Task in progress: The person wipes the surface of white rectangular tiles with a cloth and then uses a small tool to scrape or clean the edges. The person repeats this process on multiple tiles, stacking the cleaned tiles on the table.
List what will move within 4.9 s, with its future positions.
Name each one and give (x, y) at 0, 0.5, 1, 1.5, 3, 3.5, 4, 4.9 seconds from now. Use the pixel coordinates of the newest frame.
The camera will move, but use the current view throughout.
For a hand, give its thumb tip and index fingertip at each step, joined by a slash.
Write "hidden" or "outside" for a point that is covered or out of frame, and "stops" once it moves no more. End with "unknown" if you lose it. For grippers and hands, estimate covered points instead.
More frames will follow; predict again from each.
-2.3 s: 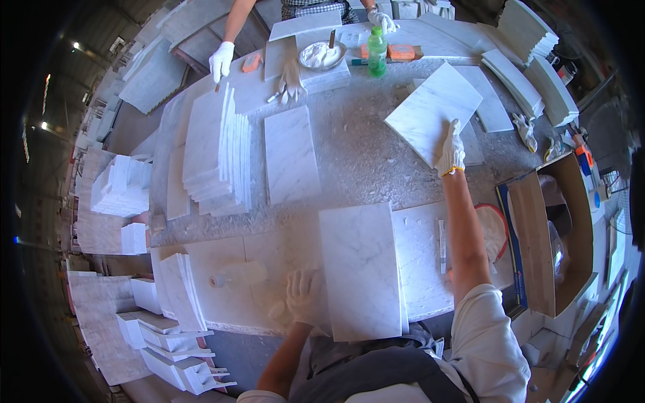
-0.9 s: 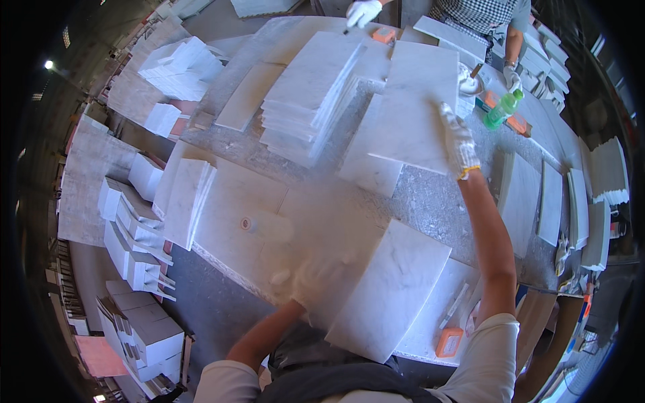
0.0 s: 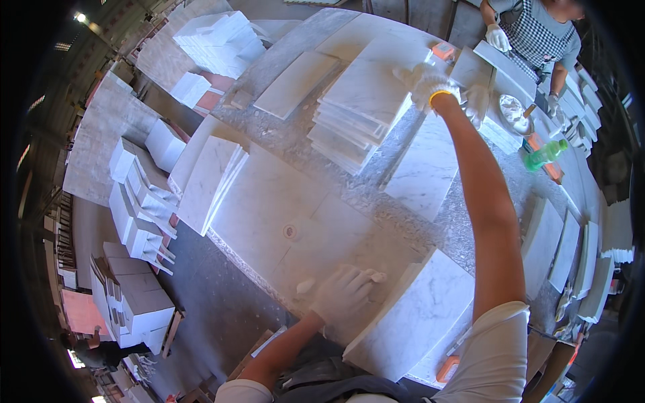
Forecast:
left hand: (364, 297)/(370, 284) (363, 295)/(369, 285) (365, 293)/(369, 285) (364, 293)/(368, 277) (350, 314)/(355, 306) (341, 345)/(347, 340) (452, 326)/(473, 299) (480, 284)/(489, 255)
right hand: (411, 92)/(400, 73) (405, 228)/(413, 197) (398, 303)/(422, 273) (326, 379)/(342, 362) (383, 387)/(384, 378) (425, 347)/(434, 341) stops

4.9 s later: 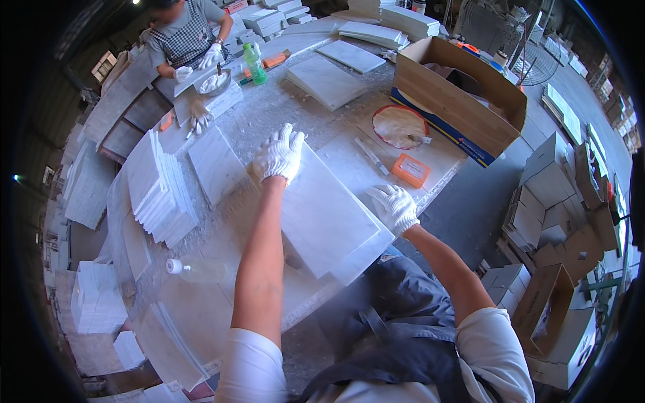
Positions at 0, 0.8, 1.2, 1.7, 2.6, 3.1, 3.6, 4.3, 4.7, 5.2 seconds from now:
white marble tile: (315, 209) (315, 209) (315, 209) (315, 209) (315, 209) (308, 203) (309, 217) (314, 236) (309, 230) (305, 230)
left hand: (302, 136)/(286, 127) (402, 277)/(387, 253) (345, 300)/(341, 290) (333, 297)/(321, 286) (322, 293)/(314, 284) (292, 244)/(281, 242) (297, 254)/(297, 253) (319, 277)/(301, 284) (320, 281)/(307, 278) (323, 285)/(305, 280)
right hand: (376, 202)/(371, 193) (374, 201)/(368, 192) (374, 198)/(369, 189) (375, 197)/(370, 190) (377, 194)/(371, 183) (359, 227)/(358, 202) (363, 249)/(361, 221) (385, 256)/(376, 233) stops

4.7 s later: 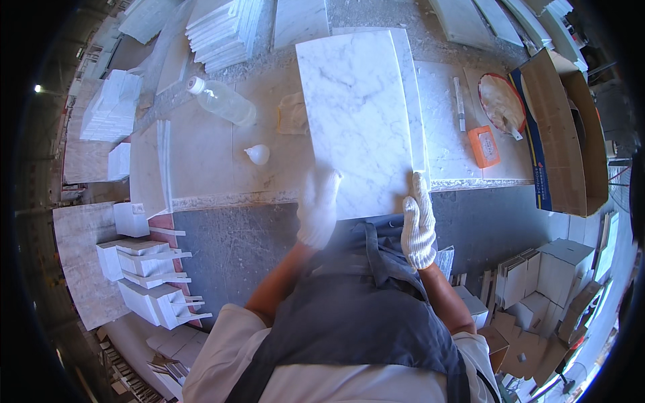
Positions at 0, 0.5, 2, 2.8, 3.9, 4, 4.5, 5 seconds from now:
white marble tile: (358, 123) (354, 121) (358, 130) (358, 131) (359, 132) (359, 132) (364, 128) (439, 91)
left hand: (333, 179)/(323, 167) (332, 185)/(319, 169) (325, 173)/(318, 163) (326, 171)/(321, 165) (308, 162)/(315, 162) (303, 152)/(308, 149) (299, 89)/(294, 85) (324, 86)/(315, 78)
right hand: (409, 202)/(418, 175) (405, 203)/(416, 177) (368, 207)/(359, 199) (374, 203)/(362, 200) (364, 202)/(359, 189) (364, 202)/(358, 191) (369, 198)/(367, 185) (450, 175)/(443, 155)

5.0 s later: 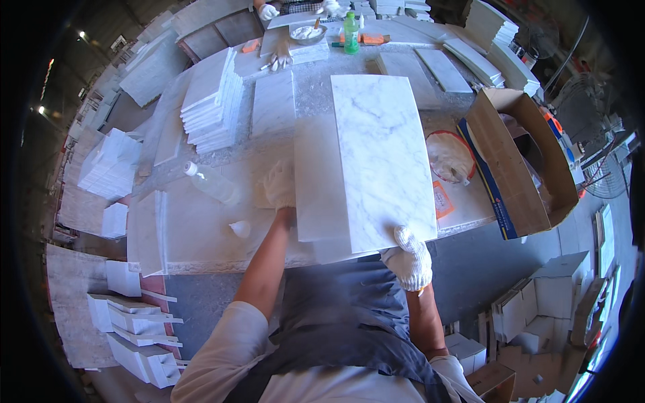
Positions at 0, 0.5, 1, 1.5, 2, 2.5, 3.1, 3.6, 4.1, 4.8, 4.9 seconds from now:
white marble tile: (383, 161) (372, 153) (377, 116) (331, 103) (334, 94) (329, 105) (266, 90) (253, 92) (267, 83) (388, 85) (384, 89)
left hand: (295, 168)/(287, 162) (303, 171)/(295, 164) (291, 173)/(288, 168) (294, 175)/(293, 170) (296, 172)/(295, 167) (293, 176)/(293, 170) (302, 176)/(299, 172) (307, 177)/(302, 168) (298, 181)/(292, 172) (290, 186)/(284, 177) (289, 187)/(284, 178)
right hand: (399, 232)/(395, 216) (387, 224)/(385, 203) (384, 175)/(391, 156) (343, 157)/(341, 141) (341, 165)/(338, 141) (337, 168)/(338, 149) (277, 124)/(278, 113) (263, 122)/(264, 114) (273, 110)/(266, 105) (385, 107)/(382, 105) (382, 111)/(381, 110)

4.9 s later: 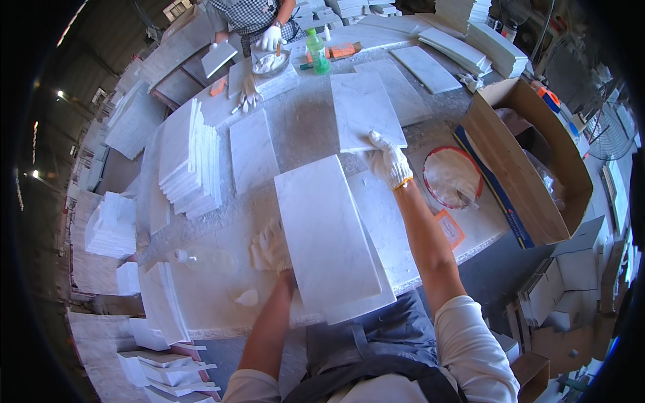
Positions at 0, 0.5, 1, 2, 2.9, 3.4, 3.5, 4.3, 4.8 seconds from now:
white marble tile: (366, 111) (351, 117) (348, 112) (360, 113) (386, 85) (394, 85) (394, 85) (398, 93) (398, 93)
left hand: (288, 240)/(280, 231) (287, 245)/(280, 237) (287, 246)/(280, 238) (289, 247)/(282, 240) (293, 245)/(288, 238) (296, 246)/(290, 239) (296, 244)/(290, 238) (298, 226)/(293, 221) (296, 223)/(292, 220)
right hand: (369, 137)/(367, 136) (355, 147)/(354, 144) (355, 143)/(353, 138) (373, 135)/(368, 132) (397, 94)/(393, 95) (413, 98)/(414, 103) (413, 95)/(412, 100) (291, 239)/(280, 207) (289, 175)/(287, 151)

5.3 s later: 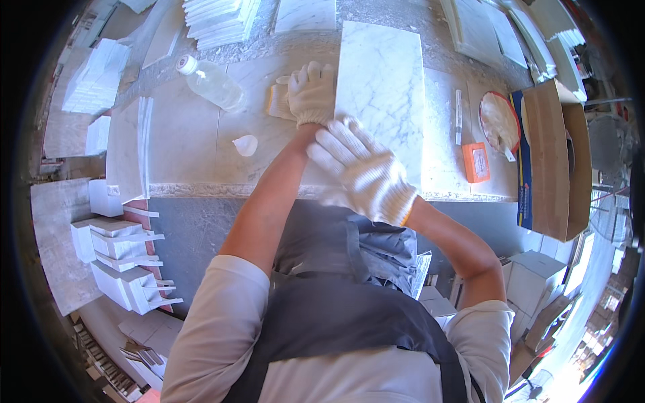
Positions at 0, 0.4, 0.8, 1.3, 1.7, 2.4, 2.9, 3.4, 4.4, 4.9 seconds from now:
slim utility knife: (458, 117) (458, 117) (458, 117) (458, 117) (458, 117) (458, 117) (458, 117) (458, 117) (435, 164) (433, 169)
left hand: (336, 81)/(330, 75) (337, 80)/(330, 70) (317, 67)/(315, 60) (385, 38)/(377, 20) (435, 177)/(444, 137) (336, 165)/(322, 136) (349, 165)/(329, 133) (351, 168)/(332, 133) (401, 192)/(391, 159) (398, 198)/(384, 181)
right hand: (323, 197)/(314, 146) (380, 112)/(394, 76) (357, 252)/(361, 224) (364, 244)/(366, 230) (364, 247)/(360, 235) (416, 204)/(430, 186) (429, 201)/(439, 185) (450, 131)/(464, 102) (420, 176)/(407, 158) (417, 177)/(404, 163)

